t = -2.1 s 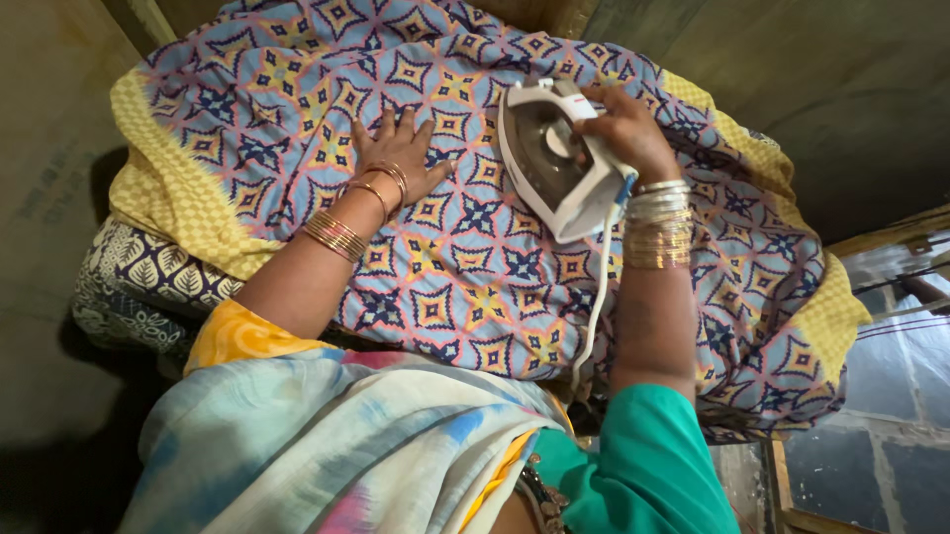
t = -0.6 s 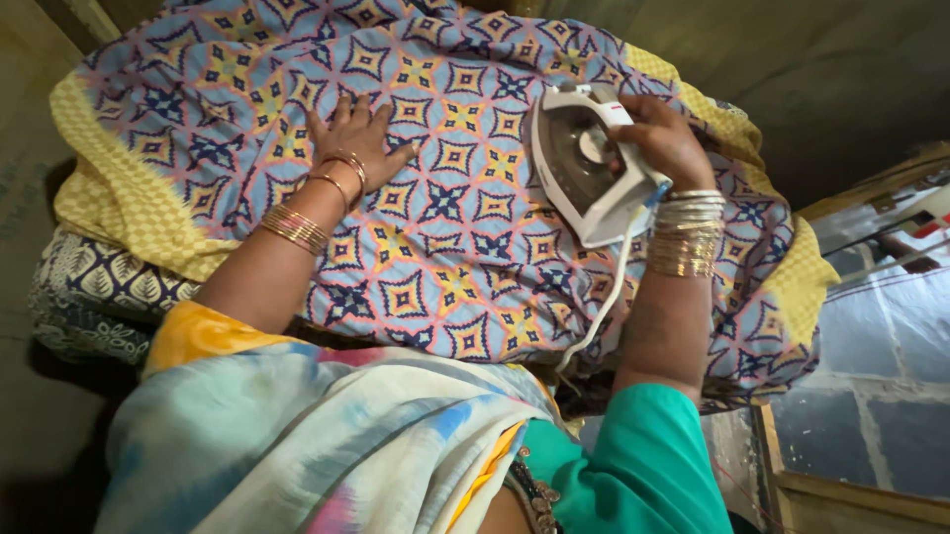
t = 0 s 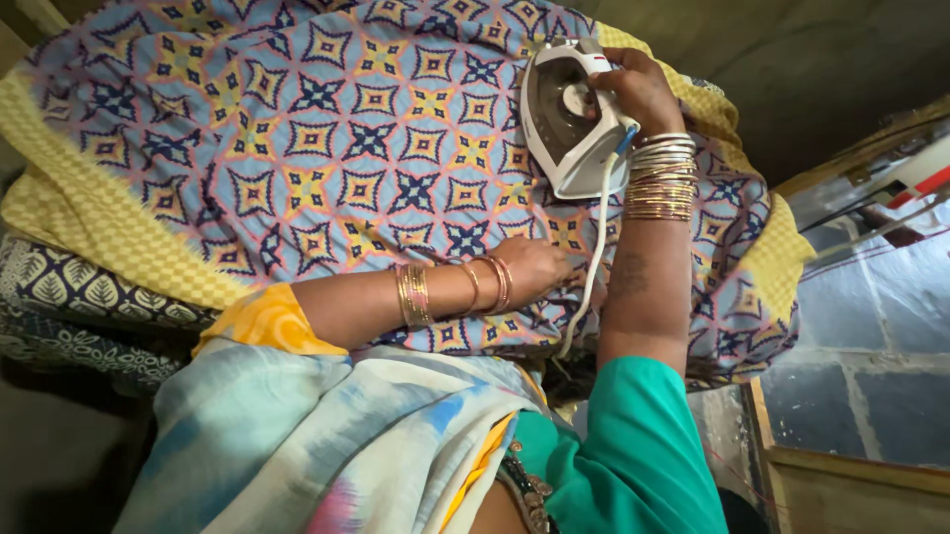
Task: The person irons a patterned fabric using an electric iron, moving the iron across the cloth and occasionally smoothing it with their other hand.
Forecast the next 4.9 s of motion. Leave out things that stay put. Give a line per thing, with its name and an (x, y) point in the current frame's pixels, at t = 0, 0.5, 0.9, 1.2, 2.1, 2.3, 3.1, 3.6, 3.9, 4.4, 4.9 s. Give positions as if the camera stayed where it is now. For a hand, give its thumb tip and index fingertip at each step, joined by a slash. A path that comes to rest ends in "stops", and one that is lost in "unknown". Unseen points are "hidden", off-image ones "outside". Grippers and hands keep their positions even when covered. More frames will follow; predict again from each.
white and grey electric iron: (573, 119) (580, 129) (610, 194) (601, 178) (590, 181) (572, 150) (564, 173) (488, 134) (527, 171) (509, 167) (429, 155)
left hand: (556, 281)/(562, 276) (563, 336)/(564, 326) (545, 250)/(531, 217) (493, 202)/(481, 145) (494, 196)/(483, 141) (494, 193)/(484, 138) (433, 134)/(408, 88) (375, 102)/(381, 72) (375, 100)/(377, 70) (345, 151)/(335, 104) (305, 112)/(307, 81)
right hand: (596, 79)/(591, 59) (603, 87)/(599, 73) (637, 164)/(630, 137) (630, 148)/(623, 123) (620, 155)/(609, 123) (604, 126)/(582, 95) (596, 152)/(573, 115) (511, 106)/(491, 72) (561, 150)/(533, 110) (545, 143)/(514, 109) (454, 130)/(424, 93)

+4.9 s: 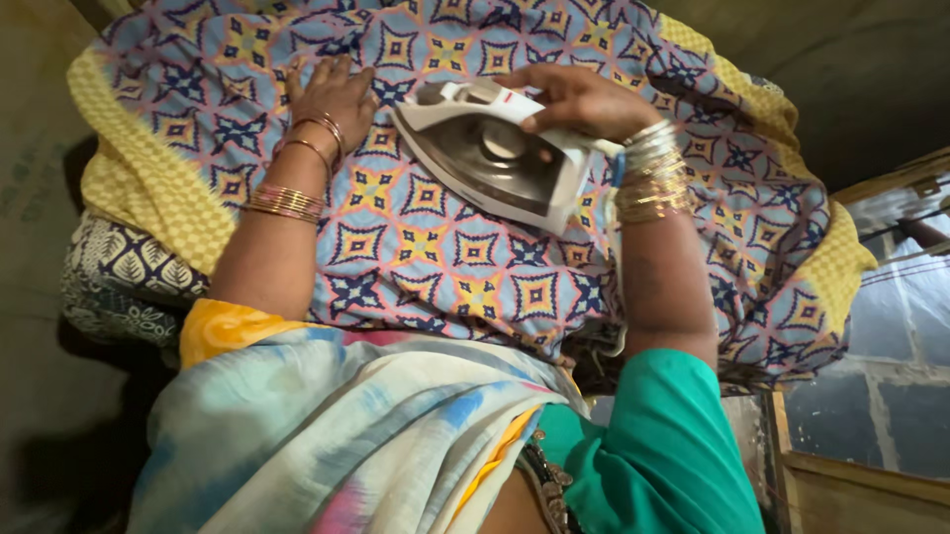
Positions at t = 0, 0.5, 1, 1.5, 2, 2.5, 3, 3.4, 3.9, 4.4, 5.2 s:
white and grey electric iron: (499, 153) (524, 182) (434, 143) (476, 197) (378, 155) (395, 142) (420, 98) (448, 99) (475, 102) (503, 144) (559, 197)
blue patterned fabric with yellow border: (468, 181) (468, 181) (475, 193) (479, 201) (478, 198) (468, 197) (470, 188) (481, 190) (481, 190) (481, 190) (510, 184)
left hand: (366, 101)/(368, 68) (353, 100)/(354, 65) (286, 66)/(277, 46) (264, 35)/(252, 20) (238, 65)/(235, 60) outside/(191, 18) (330, 52)/(319, 21) (366, 91)/(349, 53) (364, 81)/(338, 41) (488, 108)/(485, 71) (592, 178)/(600, 146)
right hand: (529, 129)/(498, 90) (560, 160)/(527, 120) (451, 114)/(426, 73) (502, 177)/(466, 132) (387, 128)/(361, 85) (405, 111)/(385, 71) (424, 52)/(417, 21) (455, 54)/(448, 21) (483, 55)/(476, 30) (536, 49)/(529, 36) (732, 154)/(746, 152)

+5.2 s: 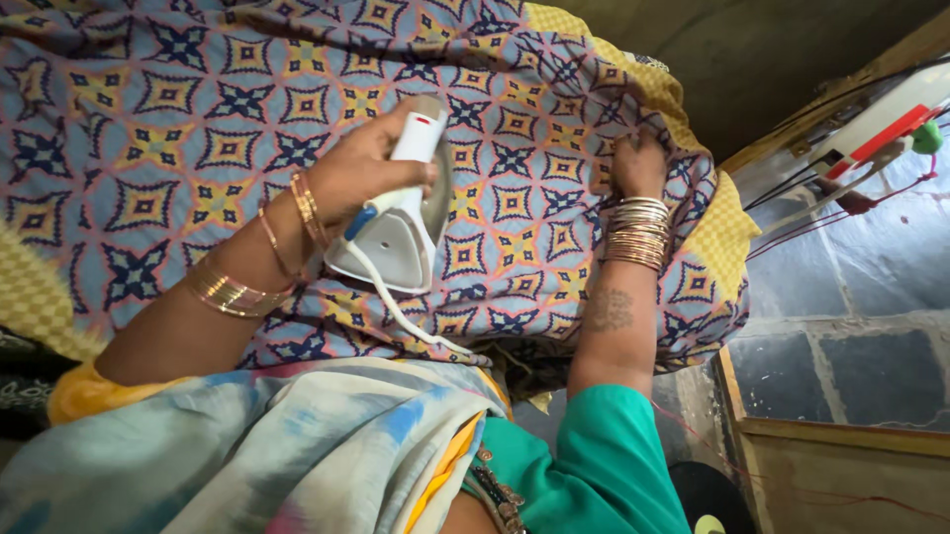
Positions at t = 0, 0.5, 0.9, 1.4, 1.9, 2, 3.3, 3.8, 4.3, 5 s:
white and grey electric iron: (404, 193) (505, 144) (467, 177) (535, 126) (493, 141) (483, 149) (502, 144) (518, 108) (421, 160) (484, 91)
left hand: (432, 169)/(440, 135) (546, 114)/(555, 95) (502, 153)/(520, 111) (576, 90)/(587, 70) (534, 107)/(547, 77) (527, 118)/(542, 87) (540, 113)/(556, 83) (560, 68)/(556, 44) (450, 126)/(471, 103) (520, 51)/(521, 36)
right hand: (619, 133)/(636, 130) (582, 150)/(603, 125) (579, 151)/(602, 126) (593, 151)/(622, 134) (601, 150)/(625, 132) (608, 148)/(627, 131) (587, 152)/(599, 122) (587, 149)/(603, 121) (583, 146)/(597, 120) (546, 152)/(564, 117)

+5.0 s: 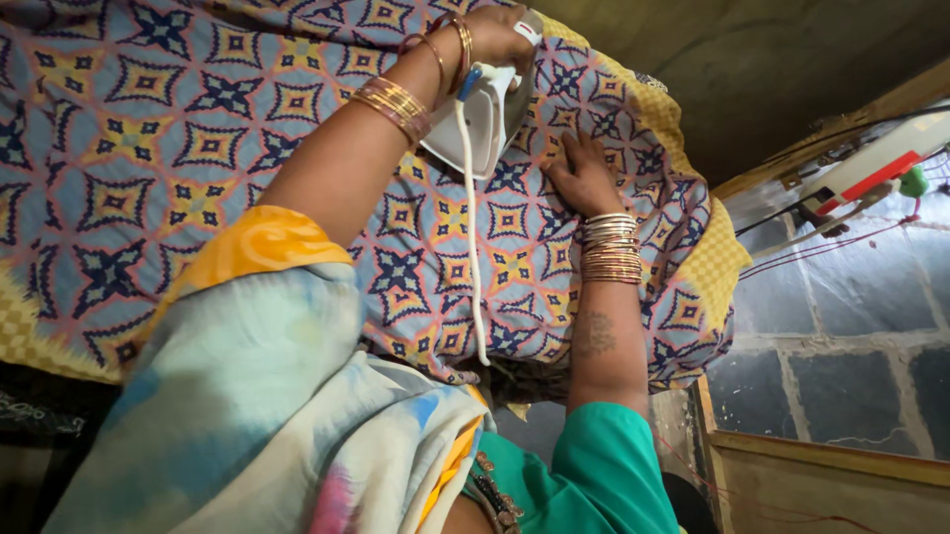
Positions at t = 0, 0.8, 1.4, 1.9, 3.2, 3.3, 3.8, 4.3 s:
white and grey electric iron: (484, 101) (514, 123) (574, 127) (580, 132) (559, 156) (552, 140) (525, 111) (509, 172)
left hand: (524, 63)/(525, 48) (494, 76)/(490, 75) (469, 91)/(456, 60) (451, 80)/(424, 34) (452, 91)/(448, 40) (450, 113)/(448, 83) (326, 137)/(297, 77) (329, 135)/(298, 73)
right hand: (543, 168)/(563, 133) (540, 94)/(558, 55) (609, 106)/(607, 67) (617, 113)/(611, 76) (597, 141)/(586, 95) (588, 122)/(579, 78) (549, 70)/(556, 38) (537, 149)/(533, 101)

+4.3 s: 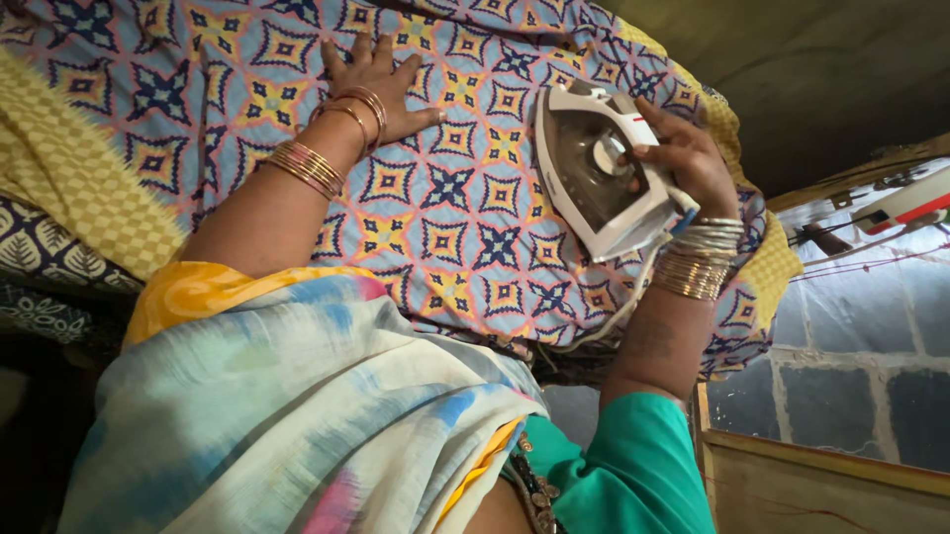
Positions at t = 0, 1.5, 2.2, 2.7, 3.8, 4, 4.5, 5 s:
white and grey electric iron: (606, 169) (512, 106) (552, 194) (506, 196) (489, 199) (481, 181) (422, 77) (449, 144)
left hand: (440, 118)/(415, 56) (411, 93)/(395, 35) (383, 71)/(362, 14) (378, 67)/(363, 15) (346, 21)/(351, 13) (347, 20)/(350, 14) (343, 16)/(347, 10) (336, 5)/(338, 6)
right hand: (642, 150)/(636, 105) (538, 76)/(527, 24) (598, 188)/(566, 130) (558, 191)/(520, 128) (522, 185)/(498, 122) (516, 164)/(496, 105) (437, 33)/outside (477, 117)/(451, 57)

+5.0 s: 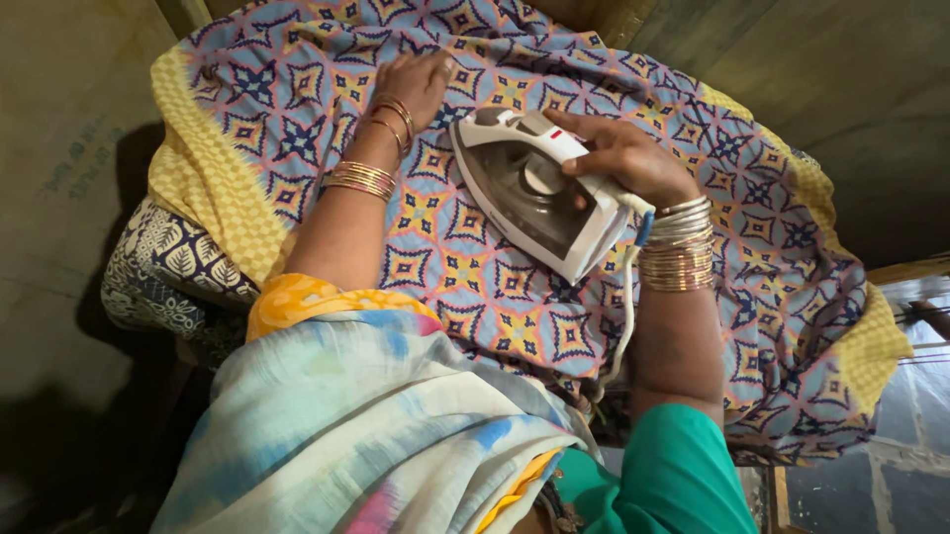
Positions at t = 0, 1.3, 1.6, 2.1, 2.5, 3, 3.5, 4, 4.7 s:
white and grey electric iron: (537, 190) (500, 173) (466, 124) (484, 134) (464, 172) (510, 190) (530, 158) (551, 186) (566, 204)
left hand: (445, 66)/(445, 65) (391, 22)/(395, 38) outside/(383, 4) (506, 81)/(468, 18) (485, 126)/(476, 67) (548, 149)/(557, 87) (575, 115)/(571, 55) (599, 147)/(605, 90) (621, 175)/(619, 115)
right hand: (569, 168)/(547, 113) (525, 150)/(501, 97) (474, 84)/(465, 45) (562, 142)/(571, 119) (544, 176)/(555, 142) (572, 163)/(586, 134) (593, 155)/(609, 130) (620, 155)/(641, 133) (649, 155)/(676, 142)

